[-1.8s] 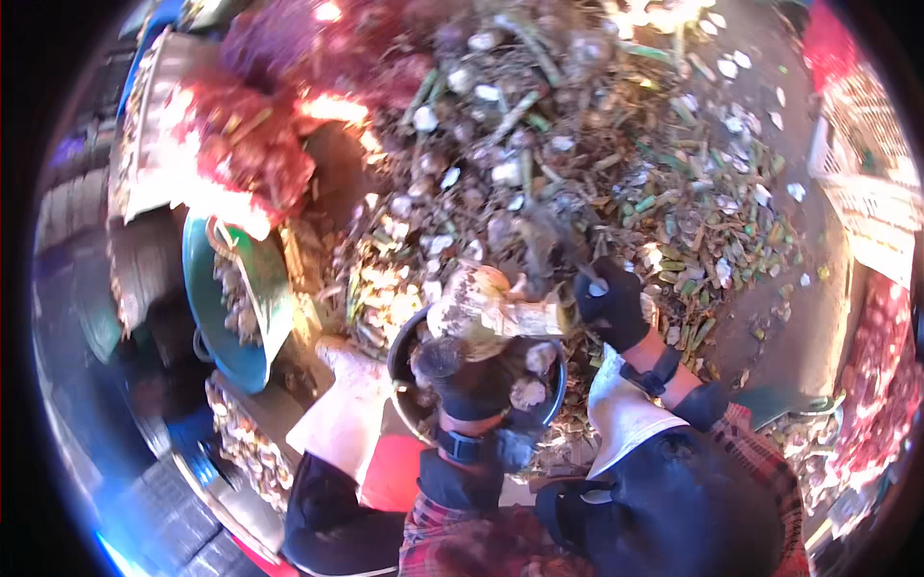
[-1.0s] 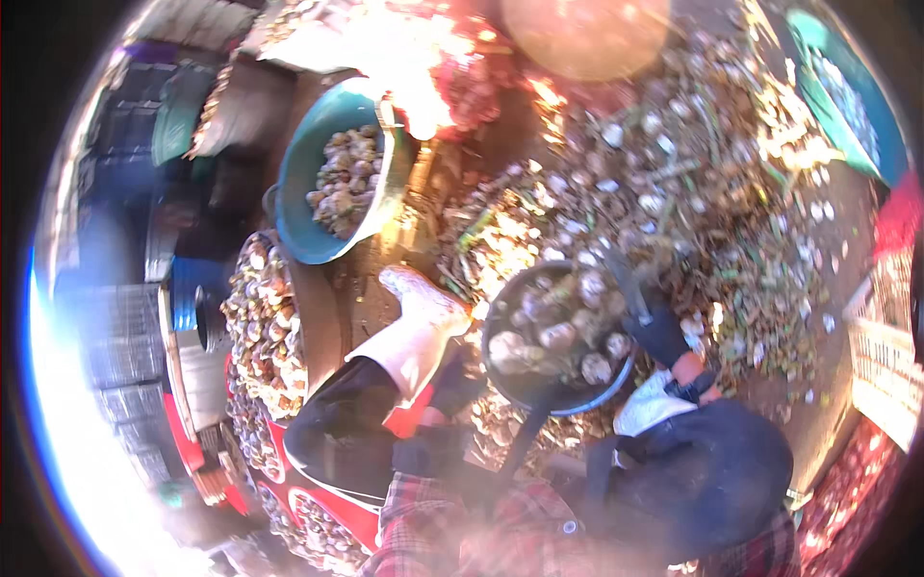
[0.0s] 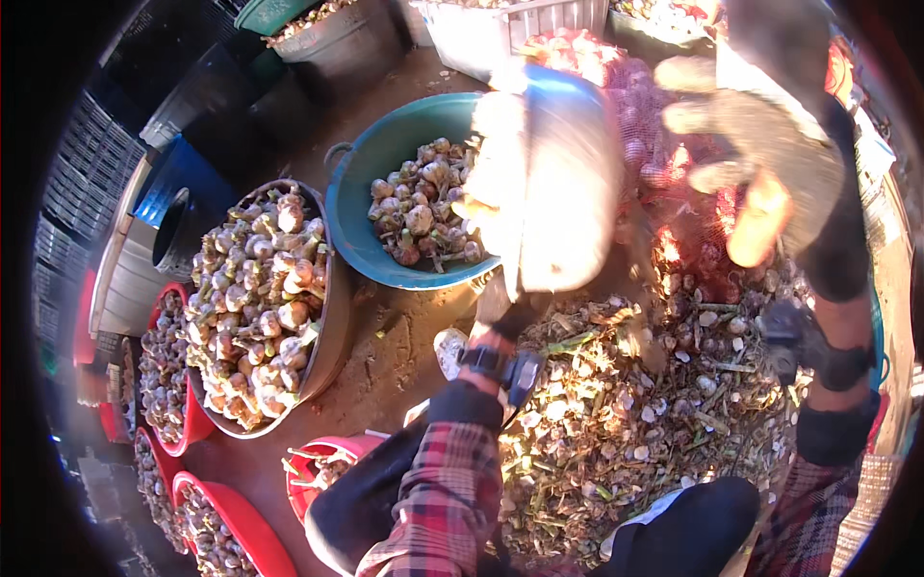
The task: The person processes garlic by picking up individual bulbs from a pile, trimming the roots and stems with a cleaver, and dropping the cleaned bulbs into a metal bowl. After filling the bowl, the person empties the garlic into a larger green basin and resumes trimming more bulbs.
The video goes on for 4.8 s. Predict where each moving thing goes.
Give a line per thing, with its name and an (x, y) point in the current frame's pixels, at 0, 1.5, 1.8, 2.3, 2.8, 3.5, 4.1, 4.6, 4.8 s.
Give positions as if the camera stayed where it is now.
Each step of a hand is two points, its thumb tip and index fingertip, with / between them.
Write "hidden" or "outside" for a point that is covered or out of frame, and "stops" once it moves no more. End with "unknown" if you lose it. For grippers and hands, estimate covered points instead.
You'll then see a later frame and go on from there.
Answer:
steel cleaver: hidden (730, 408) (734, 408) (733, 428) (702, 434) (618, 449) (697, 426) (694, 430) (705, 413)
metal bowl with handle: (556, 180) (612, 495) stops
garlic bulb: hidden hidden hidden hidden hidden (611, 317) (688, 384) (699, 413) (702, 447)
left hand: (515, 296)/(505, 276) (559, 252)/(557, 242) (605, 397)/(600, 390) (567, 364)/(556, 348) (619, 340)/(605, 324) (621, 321)/(615, 308) (695, 404)/(700, 375) (702, 440)/(711, 408) (707, 462)/(719, 439)
right hand: (705, 135)/(674, 105) (708, 435)/(712, 434) (710, 432)/(709, 438) (712, 449)/(709, 455) (691, 456)/(688, 458) (624, 477)/(629, 466) (703, 451)/(712, 448) (704, 445)/(716, 439) (701, 440)/(709, 439)

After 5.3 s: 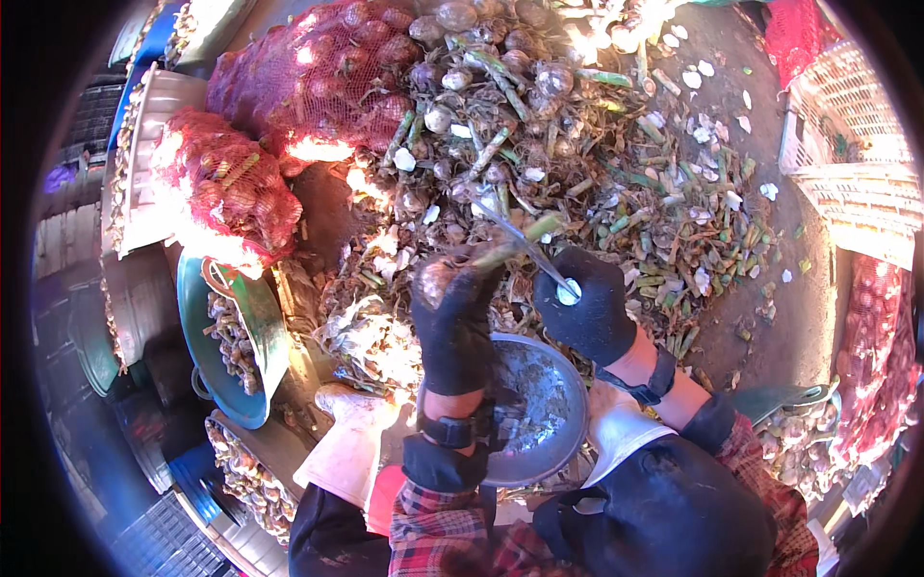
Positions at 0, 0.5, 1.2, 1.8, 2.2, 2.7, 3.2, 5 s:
steel cleaver: (520, 242) (532, 240) (527, 264) (480, 323) (549, 235) (527, 249) (537, 211) (485, 334)
garlic bulb: (440, 281) (539, 378) hidden hidden hidden hidden hidden hidden
garlic bulb: hidden hidden (426, 256) (479, 280) (528, 342) (453, 303) (544, 372) hidden
garlic bulb: hidden (485, 206) (485, 206) (485, 206) (485, 206) (485, 206) (485, 206) (493, 283)
left hand: (458, 274)/(460, 254) (502, 348)/(502, 325) (426, 262)/(428, 232) (508, 319)/(466, 254) (549, 372)/(529, 304) (460, 316)/(460, 272) (489, 299)/(482, 275) (496, 312)/(471, 257)
right hand: (544, 282)/(555, 281) (523, 274)/(551, 263) (546, 324)/(559, 299) (540, 310)/(549, 288) (585, 259)/(592, 252) (530, 287)/(540, 284) (556, 254)/(568, 253) (554, 321)/(559, 297)

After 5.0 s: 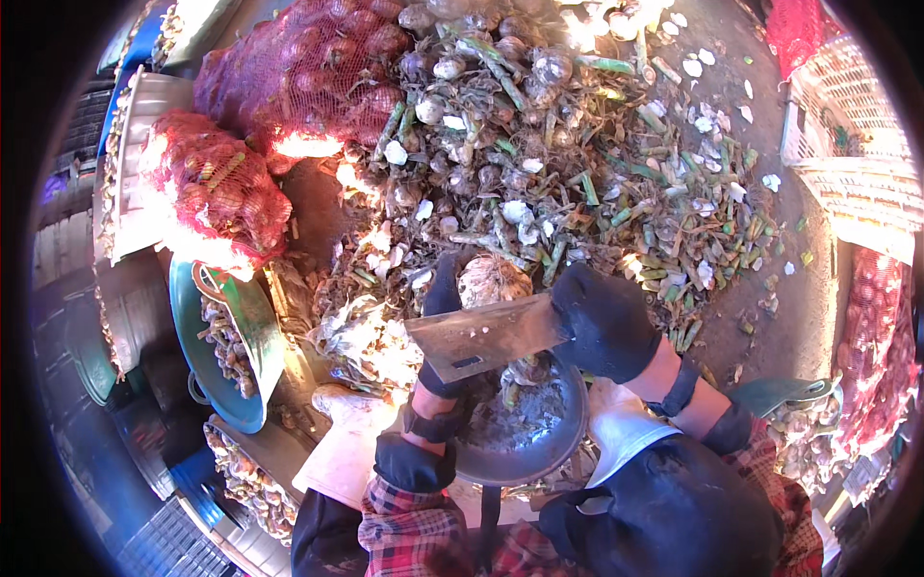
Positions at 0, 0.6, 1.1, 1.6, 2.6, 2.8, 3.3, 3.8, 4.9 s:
steel cleaver: (484, 336) (591, 246) (520, 252) (531, 273) (607, 160) outside (493, 144) (613, 176) (511, 291)
garlic bulb: (491, 283) (481, 311) (451, 291) (510, 347) (555, 392) stops
left hand: (495, 314)/(468, 256) (515, 341)/(478, 279) (434, 295)/(453, 271) (500, 389)/(517, 326) (441, 208)/(423, 177) (469, 72)/(435, 37) (502, 191)/(490, 136) (472, 216)/(466, 179) (537, 309)/(499, 211)
right hand: (556, 321)/(561, 296) (592, 259)/(602, 257) (535, 292)/(543, 283) (554, 314)/(565, 303) (598, 197)/(605, 202) (584, 37)/(590, 40) (540, 167)/(556, 164) (624, 207)/(632, 209) (569, 282)/(585, 257)

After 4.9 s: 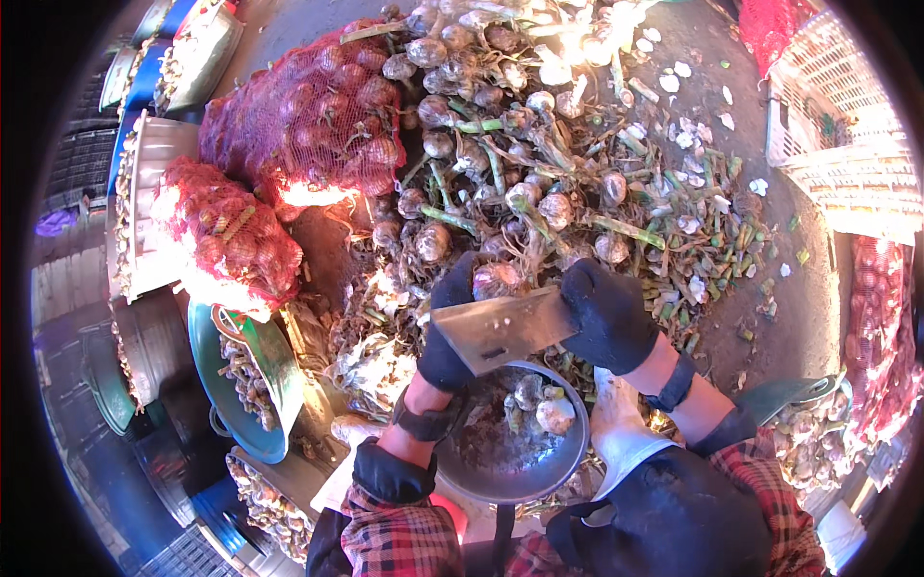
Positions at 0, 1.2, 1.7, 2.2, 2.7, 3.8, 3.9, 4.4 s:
steel cleaver: (502, 327) (521, 326) (530, 308) (503, 312) (479, 354) (587, 282) (547, 256) (553, 322)
garlic bulb: (497, 283) (496, 396) (526, 384) (526, 384) (526, 384) (526, 384) (526, 384) hidden
garlic bulb: (432, 241) (432, 241) (434, 236) (422, 286) (494, 303) (467, 353) (391, 325) (489, 365)
left hand: (526, 343)/(486, 256) (481, 408)/(512, 367) (457, 236)/(412, 238) (460, 308)/(397, 246) (518, 350)/(480, 286) (486, 369)/(462, 313) (406, 335)/(401, 296) (506, 383)/(506, 346)
right hand: (556, 314)/(568, 291) (540, 342)/(549, 333) (552, 334)/(562, 334) (554, 327)/(565, 313) (552, 343)/(560, 318) (579, 299)/(584, 291) (570, 303)/(576, 302) (555, 333)/(561, 327)

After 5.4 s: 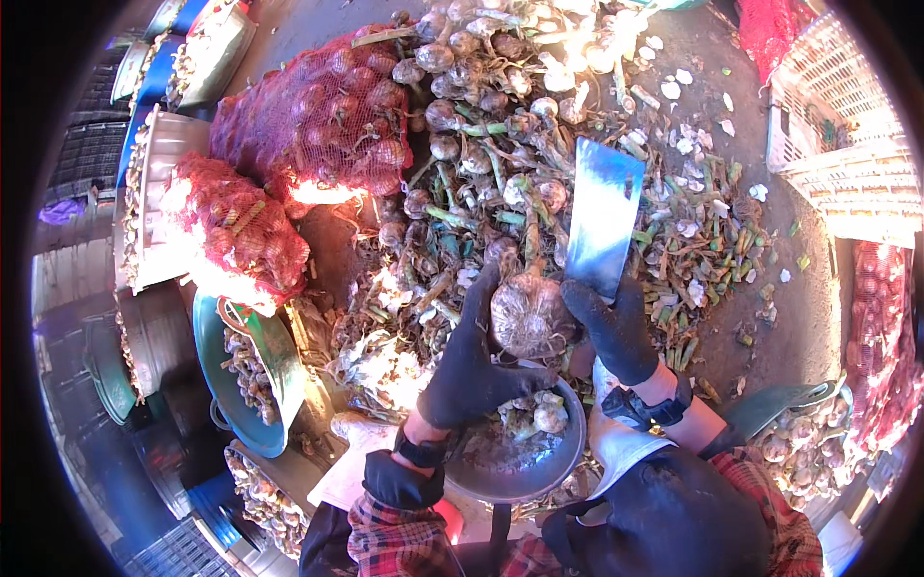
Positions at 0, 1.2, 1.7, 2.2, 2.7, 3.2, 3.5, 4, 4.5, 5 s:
steel cleaver: (602, 216) (511, 372) (511, 359) (560, 269) (547, 327) (546, 298) (578, 274) (490, 359) (537, 281) (537, 297)
large garlic bulb: (530, 314) (495, 341) (473, 358) (410, 330) (466, 369) (542, 401) stops
garlic bulb: (501, 252) (501, 252) (501, 252) (501, 252) (501, 252) (493, 251) (504, 262) (501, 308) (531, 370) (465, 333)
left hand: (557, 368)/(508, 267) (530, 383)/(485, 316) (518, 396)/(479, 327) (431, 344)/(416, 303) (443, 397)/(475, 344) (490, 281)/(493, 248) (499, 267)/(501, 236) (522, 357)/(491, 295) (549, 377)/(541, 333) (474, 338)/(469, 308)
right hand: (566, 292)/(563, 292) (544, 359)/(552, 327) (557, 362)/(563, 333) (578, 307)/(585, 308) (553, 338)/(555, 329) (562, 331)/(566, 327) (579, 316)/(586, 315) (561, 354)/(565, 331) (577, 315)/(587, 299) (545, 333)/(553, 328)

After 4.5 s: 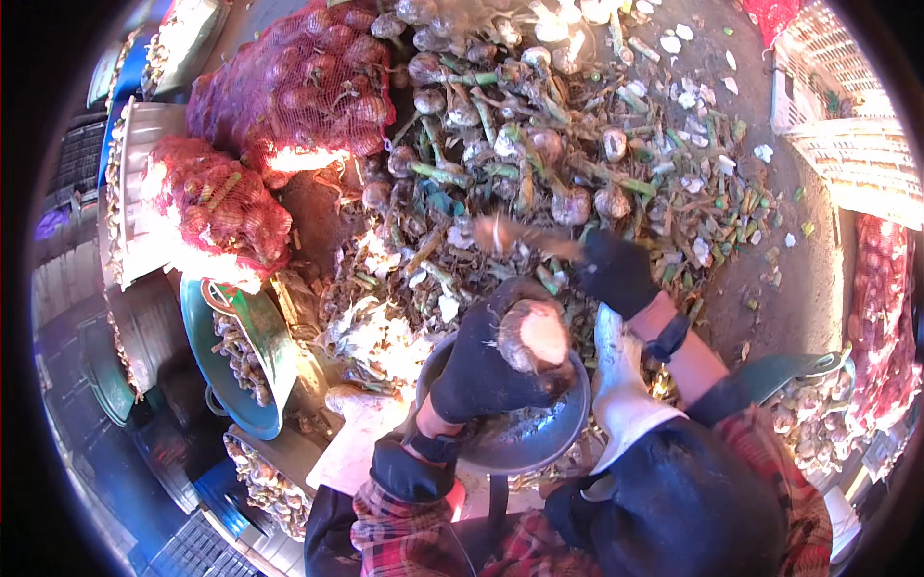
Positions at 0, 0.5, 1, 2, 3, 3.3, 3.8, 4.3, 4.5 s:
steel cleaver: (531, 238) (533, 255) (543, 261) (472, 318) (542, 252) (525, 220) (566, 183) (479, 335) (478, 338)
garlic bulb: (531, 335) (454, 295) hidden hidden hidden hidden hidden hidden hidden
small garlic bulb: (486, 311) (486, 311) (486, 311) (487, 275) (469, 289) (513, 379) stops
garlic bulb: (570, 206) (570, 206) (570, 206) (570, 206) (570, 206) (570, 206) (538, 274) (500, 280) (494, 285)
left hand: (550, 341)/(539, 293) (466, 301)/(459, 269) (472, 324)/(480, 309) (512, 318)/(481, 266) (492, 293)/(484, 276) (513, 396)/(506, 362) (544, 305)/(514, 242) (526, 326)/(503, 264) (531, 322)/(507, 271)
right hand: (575, 274)/(585, 257) (542, 293)/(551, 288) (563, 293)/(572, 290) (542, 320)/(545, 298) (549, 289)/(558, 285) (570, 242)/(578, 226) (553, 263)/(559, 258) (557, 321)/(569, 295) (554, 326)/(566, 301)

